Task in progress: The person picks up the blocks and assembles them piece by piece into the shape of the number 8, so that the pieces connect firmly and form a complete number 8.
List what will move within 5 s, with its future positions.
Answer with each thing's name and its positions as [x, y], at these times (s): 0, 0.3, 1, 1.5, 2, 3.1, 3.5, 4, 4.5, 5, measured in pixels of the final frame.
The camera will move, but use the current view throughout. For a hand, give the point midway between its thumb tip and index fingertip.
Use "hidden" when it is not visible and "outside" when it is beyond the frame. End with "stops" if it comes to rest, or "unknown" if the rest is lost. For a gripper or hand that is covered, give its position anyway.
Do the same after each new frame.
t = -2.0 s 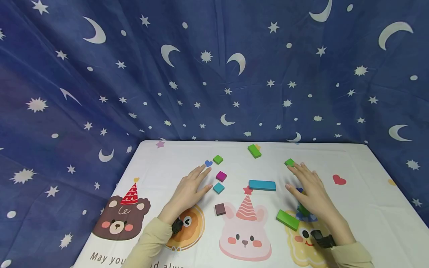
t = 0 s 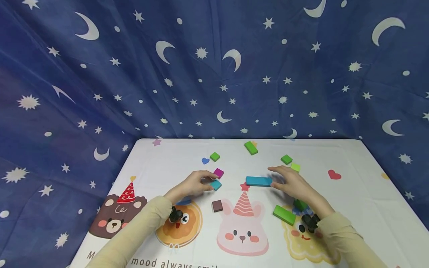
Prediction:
small teal square block: [216, 185] [216, 185] [216, 185] [216, 185] [215, 185] [217, 185] [217, 185] [223, 187] [227, 188] [230, 188]
left hand: [215, 183] [215, 183] [216, 185] [215, 184] [215, 185] [216, 186] [216, 185] [221, 187] [226, 189] [229, 189]
right hand: [269, 177] [268, 177] [267, 180] [266, 182] [266, 182] [266, 182] [264, 181] [263, 181] [261, 180] [259, 180]

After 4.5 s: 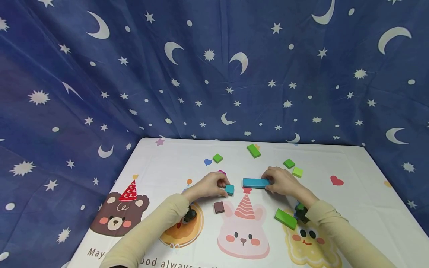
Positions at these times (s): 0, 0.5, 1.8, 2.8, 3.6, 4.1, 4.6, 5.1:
right hand: [263, 183] [261, 183] [257, 184] [257, 185] [255, 185] [259, 182] [266, 182] [273, 182]

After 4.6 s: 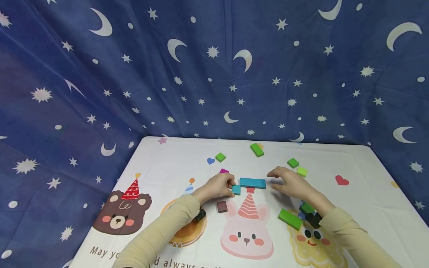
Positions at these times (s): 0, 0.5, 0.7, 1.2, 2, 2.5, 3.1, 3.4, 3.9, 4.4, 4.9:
small yellow square block: hidden hidden hidden hidden [306, 195] [307, 196] [307, 196] [307, 195] [307, 195] [304, 191] [296, 187]
right hand: [269, 182] [277, 181] [283, 182] [297, 188] [304, 193] [302, 195] [302, 195] [302, 196] [302, 195] [300, 190] [291, 186]

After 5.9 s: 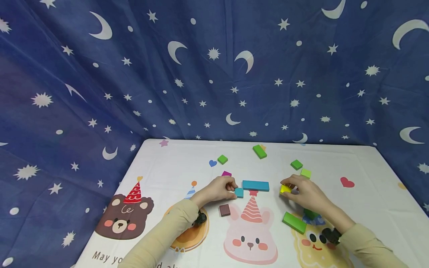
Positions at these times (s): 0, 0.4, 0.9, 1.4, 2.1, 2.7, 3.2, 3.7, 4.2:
small yellow square block: [285, 190] [282, 191] [277, 192] [275, 194] stops
right hand: [281, 190] [277, 190] [274, 193] [272, 195] stops

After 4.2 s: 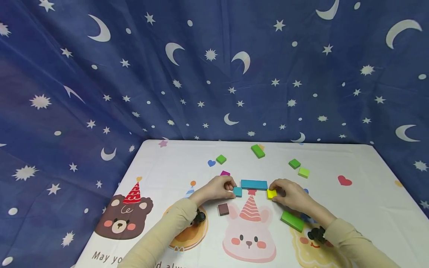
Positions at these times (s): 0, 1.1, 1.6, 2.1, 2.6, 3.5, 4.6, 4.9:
left hand: [234, 193] [229, 189] [223, 190] [224, 197] [223, 201] [223, 208] stops

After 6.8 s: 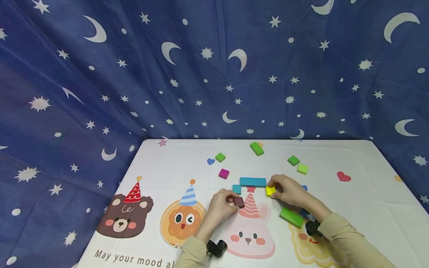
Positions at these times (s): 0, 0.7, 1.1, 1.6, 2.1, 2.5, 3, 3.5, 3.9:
right hand: [269, 192] [269, 192] [269, 192] [269, 192] [269, 192] [268, 192] [269, 191] [275, 191] [286, 194]

